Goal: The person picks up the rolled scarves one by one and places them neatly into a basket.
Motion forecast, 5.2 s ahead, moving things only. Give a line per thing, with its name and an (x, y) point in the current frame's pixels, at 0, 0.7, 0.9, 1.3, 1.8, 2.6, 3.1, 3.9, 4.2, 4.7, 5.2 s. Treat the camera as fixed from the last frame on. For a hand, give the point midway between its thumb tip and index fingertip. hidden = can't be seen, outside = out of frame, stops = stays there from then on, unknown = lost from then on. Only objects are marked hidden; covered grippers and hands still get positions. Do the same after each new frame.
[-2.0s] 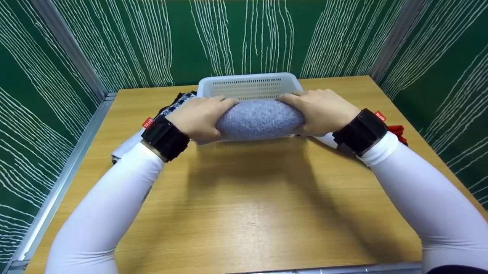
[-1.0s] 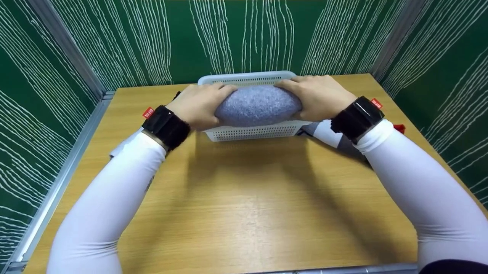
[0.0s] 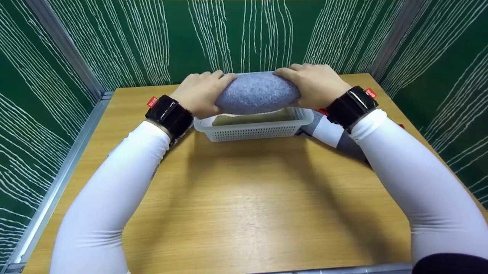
solid gray rolled scarf: (257, 93) (255, 90) (255, 89) (253, 88) (253, 87) (254, 90) (254, 90) (252, 91) (252, 93) (251, 96) (251, 101)
right hand: (292, 89) (290, 86) (291, 86) (290, 83) (289, 83) (287, 87) (286, 87) (284, 89) (285, 88) (282, 91) (282, 94)

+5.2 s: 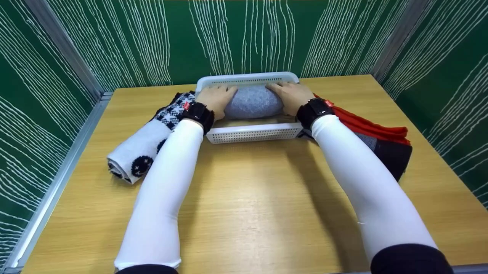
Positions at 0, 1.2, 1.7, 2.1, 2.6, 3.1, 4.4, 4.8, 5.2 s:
left hand: (239, 99) (232, 105) (232, 104) (232, 105) (231, 111) (229, 110) (234, 105) (235, 106) (238, 107)
right hand: (284, 96) (292, 98) (290, 96) (291, 102) (290, 105) (291, 103) (286, 99) stops

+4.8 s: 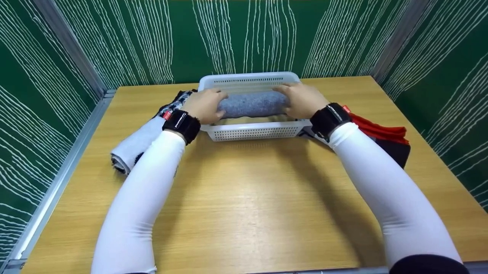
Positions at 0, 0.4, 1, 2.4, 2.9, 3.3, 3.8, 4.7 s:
left hand: (236, 104) (240, 105) (249, 108) (279, 116) (286, 119) (289, 122) (292, 125) (299, 128)
right hand: (288, 97) (286, 99) (291, 104) (311, 112) (320, 117) (325, 119) (331, 122) (348, 130)

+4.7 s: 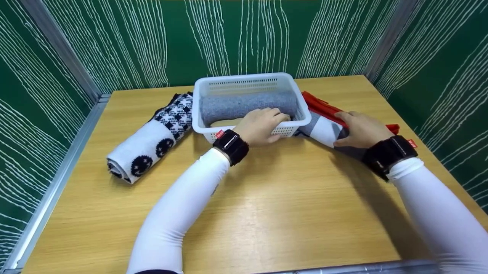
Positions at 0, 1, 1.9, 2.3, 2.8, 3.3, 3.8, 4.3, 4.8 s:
black, gray and white checkered rolled scarf: (342, 137) (342, 137) (342, 137) (350, 141) (351, 142) (353, 144) (355, 146) (358, 147) (359, 149)
left hand: (294, 127) (297, 130) (309, 136) (313, 139) (316, 145) (316, 148) (316, 150) (317, 151) (321, 151)
right hand: (342, 129) (353, 138) (354, 142) (357, 142) (357, 143) (361, 144) (364, 147) (368, 150) (370, 152)

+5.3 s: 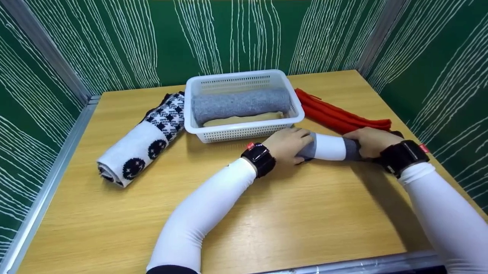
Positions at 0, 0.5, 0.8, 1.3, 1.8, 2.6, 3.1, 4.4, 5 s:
black, gray and white checkered rolled scarf: (349, 149) (341, 151) (337, 152) (332, 152) (331, 152) (325, 151) (320, 149) (307, 140) (299, 133)
left hand: (318, 148) (315, 150) (313, 151) (309, 151) (305, 150) (294, 152) (290, 151) (276, 144) (271, 136)
right hand: (360, 148) (351, 151) (346, 151) (341, 150) (343, 154) (350, 153) (349, 151) (342, 139) (337, 132)

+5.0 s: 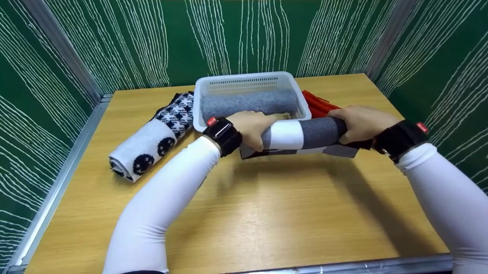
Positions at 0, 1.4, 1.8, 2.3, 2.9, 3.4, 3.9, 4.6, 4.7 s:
black, gray and white checkered rolled scarf: (306, 134) (285, 115) (280, 110) (273, 104) (268, 96) (264, 89) (261, 84) (255, 77) (255, 76)
left hand: (278, 136) (254, 120) (250, 114) (244, 108) (240, 100) (237, 92) (234, 87) (229, 79) (228, 78)
right hand: (344, 134) (330, 115) (327, 109) (322, 102) (317, 94) (314, 85) (311, 79) (304, 73) (303, 73)

